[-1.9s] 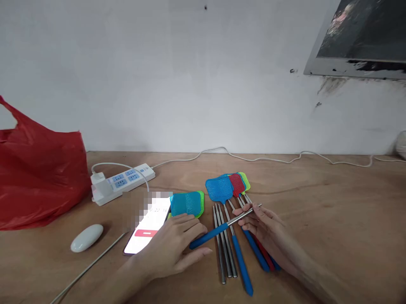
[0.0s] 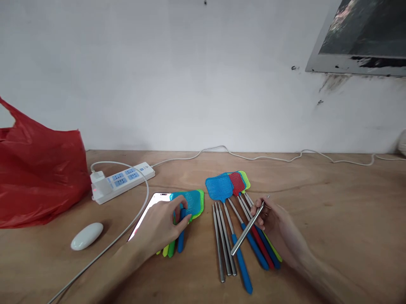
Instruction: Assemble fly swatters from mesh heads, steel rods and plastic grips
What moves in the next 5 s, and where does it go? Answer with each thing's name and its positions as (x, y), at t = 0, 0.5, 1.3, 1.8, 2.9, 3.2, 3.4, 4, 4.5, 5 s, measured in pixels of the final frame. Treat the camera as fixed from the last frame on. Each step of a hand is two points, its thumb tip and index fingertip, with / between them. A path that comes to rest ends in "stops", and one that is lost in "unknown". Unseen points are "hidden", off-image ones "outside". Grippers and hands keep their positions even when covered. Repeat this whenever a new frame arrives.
blue plastic grip: (181, 232) (178, 237) (178, 240) stops
telescopic steel rod: (248, 228) (249, 230) (239, 233) (239, 234) (240, 236) (240, 236) (237, 235) (224, 226) (215, 225) (217, 235)
left hand: (188, 215)/(185, 212) (186, 210)/(183, 210) (190, 210)/(185, 205) (194, 214)/(191, 202) (188, 214)/(193, 205) (185, 214)/(192, 206) (191, 212)/(195, 207) (205, 238)/(199, 246) (192, 217)/(189, 232) (208, 239)/(201, 249)
right hand: (261, 195)/(258, 207) (262, 195)/(258, 208) (255, 201)/(247, 211) (255, 201)/(246, 211) (254, 202)/(247, 212) (254, 202)/(247, 212) (253, 202)/(246, 210) (243, 213)/(239, 215) (233, 230)/(229, 234) (232, 229)/(242, 250)

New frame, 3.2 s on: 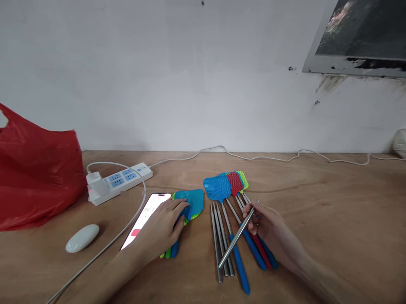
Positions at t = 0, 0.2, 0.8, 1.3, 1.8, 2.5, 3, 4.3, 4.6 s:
telescopic steel rod: (237, 236) (235, 235) (222, 226) (213, 225) (215, 236) (205, 248) (207, 252) (208, 249) (209, 258)
left hand: (183, 215)/(190, 207) (188, 213)/(193, 208) (202, 239)/(197, 247) (189, 218)/(186, 233) (206, 240)/(199, 250) (207, 252)/(200, 260) (205, 251)/(196, 266) (181, 258)/(172, 274) (202, 260)/(194, 278)
right hand: (252, 202)/(245, 212) (251, 202)/(243, 210) (240, 213)/(237, 216) (230, 230)/(227, 234) (229, 230)/(240, 251) (237, 241)/(242, 259) (247, 244)/(252, 262) (266, 247)/(260, 254) (242, 254)/(240, 269)

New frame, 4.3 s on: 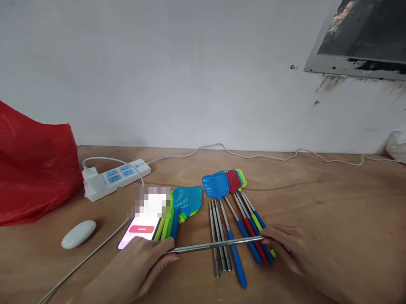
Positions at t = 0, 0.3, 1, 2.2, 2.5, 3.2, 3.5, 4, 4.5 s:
telescopic steel rod: (206, 246) (207, 255) (194, 227) (211, 245) stops
teal mesh swatter head: (188, 199) (188, 199) (188, 199) (188, 191) (189, 198) stops
blue mesh swatter head: (216, 185) (216, 185) (216, 185) (216, 185) (216, 185) (216, 185) (216, 185) (217, 187) (220, 168)
telescopic steel rod: (228, 225) (228, 225) (228, 225) (228, 225) (228, 225) (228, 225) (228, 225) (231, 222) (243, 212)
blue plastic grip: (237, 259) (237, 259) (237, 259) (237, 259) (237, 259) (237, 259) (237, 259) (247, 265) (259, 247)
left hand: (179, 254)/(169, 270) (200, 256)/(192, 274) (188, 237)/(190, 239) (201, 226)/(198, 202) (194, 221)/(196, 207) (195, 223)/(198, 210) (197, 228)/(204, 230) stops
right hand: (263, 243)/(257, 251) (239, 251)/(237, 265) (245, 210)/(236, 215) (239, 217)/(235, 230) (239, 218)/(235, 230) (235, 223)/(235, 227) (237, 235)/(227, 235) (236, 235)/(234, 234) (241, 214)/(244, 211)

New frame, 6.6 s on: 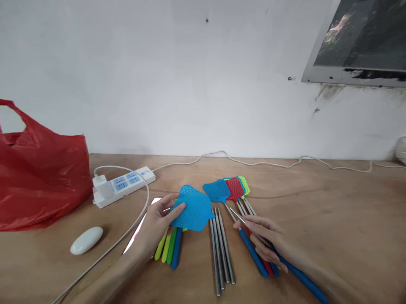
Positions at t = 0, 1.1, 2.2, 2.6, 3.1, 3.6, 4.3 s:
blue mesh swatter head: (192, 209) (210, 214) (195, 209) stops
telescopic steel rod: (258, 235) (255, 227) (258, 226) (263, 223) (243, 229) (269, 213) (261, 223)
blue plastic grip: (303, 278) (286, 271) (287, 265) (281, 268) (212, 238) (185, 221) (182, 227)
left hand: (189, 203)/(184, 198) (198, 216)/(192, 205) (187, 212)/(190, 208) (191, 217)/(195, 219) (209, 248)/(205, 245) (195, 222)/(200, 220) (189, 209)/(186, 206)
right hand: (244, 219)/(234, 229) (246, 233)/(231, 220) (245, 219)/(238, 228) (253, 207)/(254, 229) (244, 226)/(235, 227) (270, 201)/(269, 210) (260, 206)/(258, 219)

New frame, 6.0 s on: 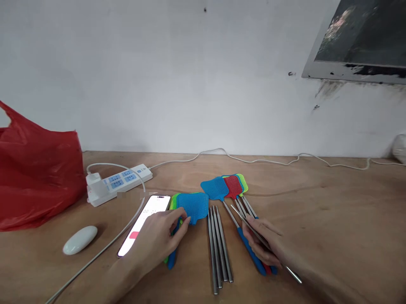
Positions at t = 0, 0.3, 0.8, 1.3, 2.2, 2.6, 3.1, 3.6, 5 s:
telescopic steel rod: (264, 241) (261, 241) (231, 233) (221, 229) (217, 255) (213, 251) (215, 257) (218, 258) (208, 256)
left hand: (189, 218)/(184, 227) (190, 220)/(185, 229) (201, 234)/(194, 247) (197, 233)/(194, 245) (211, 255)/(191, 274) (197, 255)/(185, 267) (193, 257)/(180, 276) (211, 261)/(203, 273) (190, 255)/(182, 271)
right hand: (245, 214)/(249, 243) (244, 217)/(247, 240) (245, 216)/(231, 229) (240, 225)/(238, 231) (237, 249)/(245, 272) (231, 248)/(252, 268) (245, 254)/(240, 259) (234, 255)/(251, 280) (242, 249)/(259, 271)

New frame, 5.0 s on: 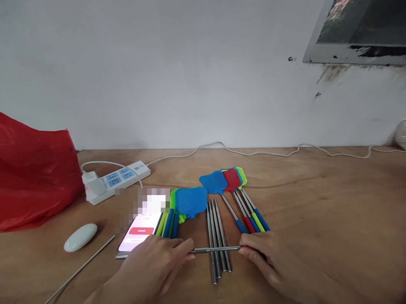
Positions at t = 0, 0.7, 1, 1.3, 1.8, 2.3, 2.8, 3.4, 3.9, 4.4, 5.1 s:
telescopic steel rod: (206, 250) (210, 250) (214, 252) (217, 259) (208, 256) (214, 258) (213, 258) (212, 255) (206, 252) (217, 259) (207, 249)
left hand: (189, 249)/(182, 264) (197, 252)/(193, 265) (207, 256)/(200, 266) (204, 264)/(197, 276) (193, 260)/(187, 271) (200, 261)/(192, 274) (201, 263)/(195, 276) (181, 262)/(190, 270) (185, 254)/(184, 265) (198, 263)/(195, 275) (178, 250)/(169, 263)
right hand: (239, 242)/(256, 263) (240, 249)/(243, 263) (227, 251)/(232, 263) (229, 258)/(239, 276) (235, 258)/(239, 270) (231, 254)/(234, 272) (238, 257)/(238, 273) (240, 251)/(240, 268) (238, 253)/(241, 264) (227, 258)/(235, 274) (251, 248)/(252, 253)

